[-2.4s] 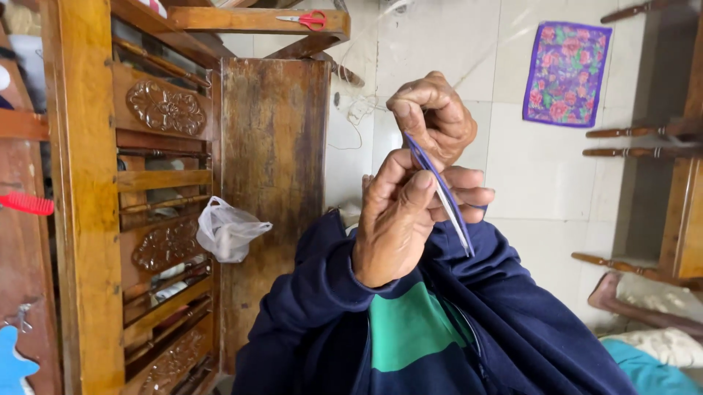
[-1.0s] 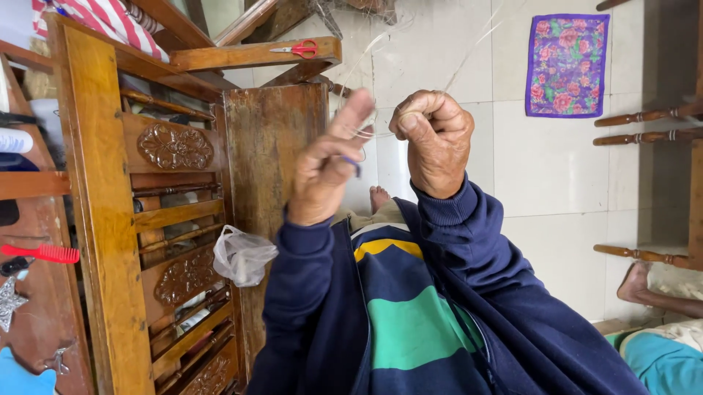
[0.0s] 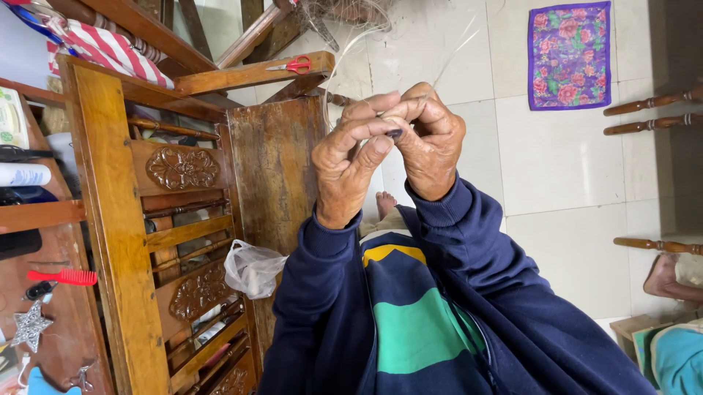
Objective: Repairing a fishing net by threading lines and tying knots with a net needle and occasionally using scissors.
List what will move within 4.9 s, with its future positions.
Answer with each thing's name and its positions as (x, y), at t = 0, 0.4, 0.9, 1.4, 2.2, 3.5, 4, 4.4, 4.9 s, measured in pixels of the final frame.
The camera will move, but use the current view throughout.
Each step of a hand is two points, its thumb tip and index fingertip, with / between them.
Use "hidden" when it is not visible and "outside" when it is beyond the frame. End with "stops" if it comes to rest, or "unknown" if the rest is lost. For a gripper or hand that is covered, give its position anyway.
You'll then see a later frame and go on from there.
purple net needle: (392, 133) (397, 131) (403, 126) (387, 121) (445, 140) (408, 126) (489, 190) (468, 249) (474, 191)
white fishing net cord: (368, 116) (336, 100) (333, 99) (320, 98) (307, 102) (275, 97) (278, 105) (302, 90) (319, 83)
left hand: (388, 142)/(396, 128) (400, 137)/(401, 122) (394, 136)/(394, 122) (381, 129)/(382, 115) (369, 128)/(374, 114) (355, 121)/(347, 107) (361, 136)/(338, 127) (381, 133)/(363, 125) (397, 133)/(385, 118)
right hand: (386, 121)/(387, 117) (385, 123)/(390, 118) (384, 127)/(388, 122) (398, 123)/(394, 99) (474, 132)/(476, 126) (415, 110)/(399, 89) (476, 190)/(480, 180) (461, 255)/(449, 253) (475, 196)/(462, 188)

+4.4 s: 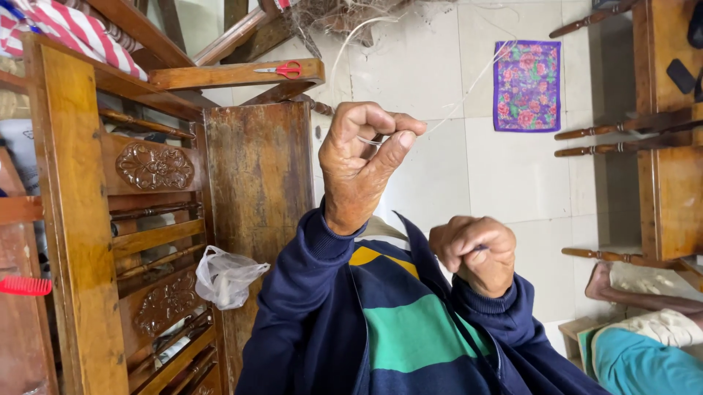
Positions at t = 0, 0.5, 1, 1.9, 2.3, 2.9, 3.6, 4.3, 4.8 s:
purple net needle: (478, 248) (478, 194) (457, 215) (452, 229) (462, 196) (441, 143) (420, 149) (413, 144) (407, 140)
white fishing net cord: (332, 88) (347, 82) (359, 83) (345, 82) (341, 85) (334, 96) (335, 118) (334, 101) (341, 107)
left hand: (407, 135)/(388, 126) (419, 136)/(408, 120) (412, 135)/(416, 123) (402, 127)/(398, 117) (409, 132)/(398, 124) (402, 142)/(396, 137) (396, 146)/(387, 140) (388, 139)/(383, 134) (391, 133)/(391, 134)
right hand: (472, 253)/(459, 252) (479, 199)/(467, 192) (455, 220)/(440, 216) (451, 235)/(432, 232) (465, 197)/(453, 175) (436, 146)/(442, 141) (414, 153)/(421, 150) (408, 153)/(405, 129) (403, 143)/(401, 125)

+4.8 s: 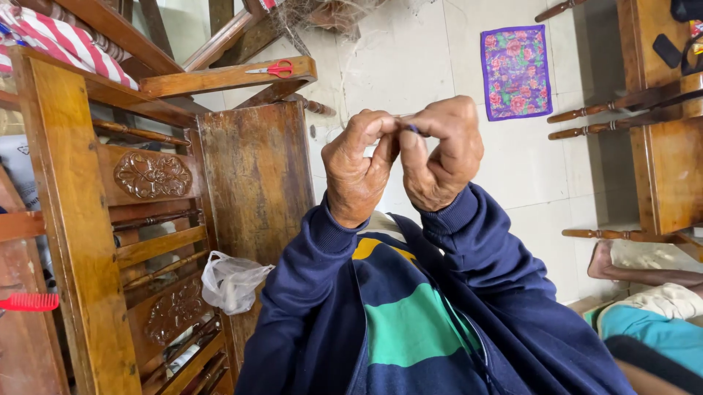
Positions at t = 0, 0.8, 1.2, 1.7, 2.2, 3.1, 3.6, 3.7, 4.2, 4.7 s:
purple net needle: (412, 128) (450, 147) (456, 180) (482, 192) (439, 210) (446, 206) (440, 219) (436, 217) (431, 221) (437, 220)
white fishing net cord: (343, 101) (326, 90) (345, 94) (365, 97) (362, 96) (365, 104) (369, 94) (368, 93) (371, 84) (359, 89)
left hand: (394, 124)/(395, 125) (392, 125)/(387, 123) (403, 135)/(402, 135) (413, 146)/(411, 144) (412, 146)/(408, 145) (391, 144)/(400, 140) (396, 147)/(409, 131) (410, 151)/(417, 134) (418, 148)/(423, 138) (411, 149)/(407, 154)
right hand: (408, 132)/(405, 114) (418, 155)/(425, 125) (426, 168)/(428, 170) (453, 175)/(454, 183) (418, 194)/(415, 203) (425, 189)/(421, 197) (417, 201)/(412, 205) (414, 201)/(411, 206) (409, 203)/(406, 209) (421, 202)/(412, 206)

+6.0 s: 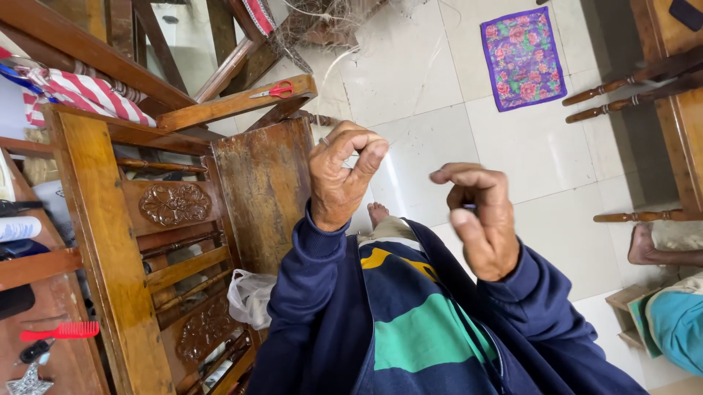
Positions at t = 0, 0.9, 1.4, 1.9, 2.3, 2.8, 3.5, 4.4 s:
purple net needle: (469, 206) (456, 158) (331, 158) hidden hidden hidden (331, 181) (363, 194)
white fishing net cord: (319, 108) (300, 120) (276, 140) (254, 144) (255, 142) (256, 151) (282, 156) (307, 150)
left hand: (385, 141)/(383, 145) (370, 151)/(369, 156) (346, 162)/(343, 173) (313, 168)/(313, 178) (314, 171)/(315, 181) (316, 177)/(314, 185) (326, 177)/(325, 186) (354, 177)/(349, 180)
right hand: (459, 210)/(455, 180) (476, 148)/(459, 146) (342, 112)/(347, 134) (288, 116)/(322, 131) (287, 112)/(319, 129) (288, 136)/(315, 146) (320, 148)/(330, 152) (361, 231)/(341, 179)

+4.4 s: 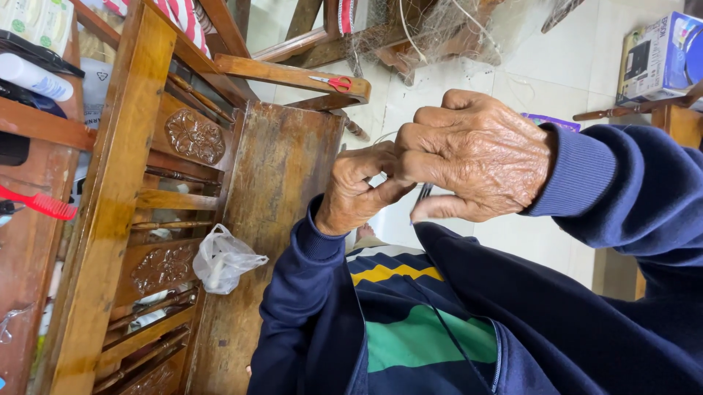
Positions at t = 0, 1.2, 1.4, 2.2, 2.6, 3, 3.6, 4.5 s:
purple net needle: (425, 191) (441, 237) (484, 249) (471, 270) (467, 286) (445, 275) (445, 258) (473, 264)
white fishing net cord: (382, 136) (393, 100) (389, 101) (394, 113) (407, 115) (408, 116) (419, 105) (444, 107)
left hand: (412, 177)/(405, 178) (426, 158)/(425, 160) (424, 157)/(422, 160) (420, 175)/(422, 178) (426, 179)/(426, 180) (423, 177)/(424, 182) (445, 177)/(443, 173) (463, 159)/(455, 170)
right hand: (411, 221)/(408, 171) (468, 305)/(442, 275) (470, 245)/(456, 210) (454, 241)/(445, 244) (454, 253)/(436, 254) (444, 256)/(421, 251) (435, 235)/(422, 232) (464, 239)/(451, 237)

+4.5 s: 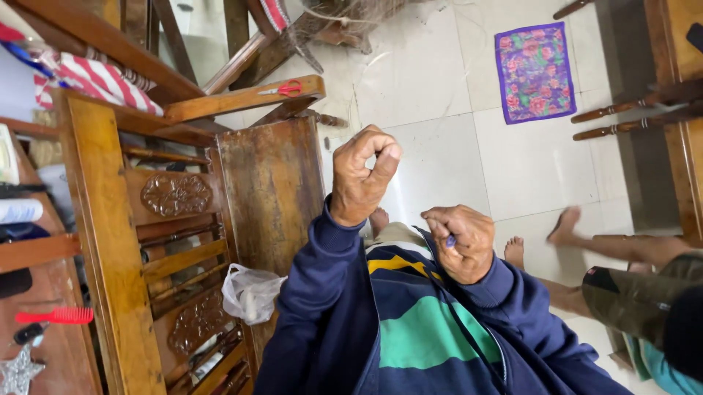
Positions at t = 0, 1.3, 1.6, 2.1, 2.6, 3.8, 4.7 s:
purple net needle: (450, 240) (451, 154) (496, 152) (626, 149) (639, 161) (478, 131) (496, 156)
red-handled scissors: (282, 89) (282, 89) (282, 89) (282, 89) (282, 89) (281, 112) (436, 145)
white fishing net cord: (354, 101) (338, 32) outside stops
left hand: (397, 144)/(396, 156) (401, 130)/(404, 99) (380, 146)/(391, 134) (380, 102)/(387, 101) (344, 127)/(347, 124) (291, 103)/(286, 108) (438, 166)/(439, 151)
right hand: (432, 219)/(422, 219) (435, 136)/(424, 140) (480, 129)/(468, 129) (613, 120)/(600, 121) (631, 128)/(614, 132) (467, 109)/(460, 112) (474, 143)/(468, 137)

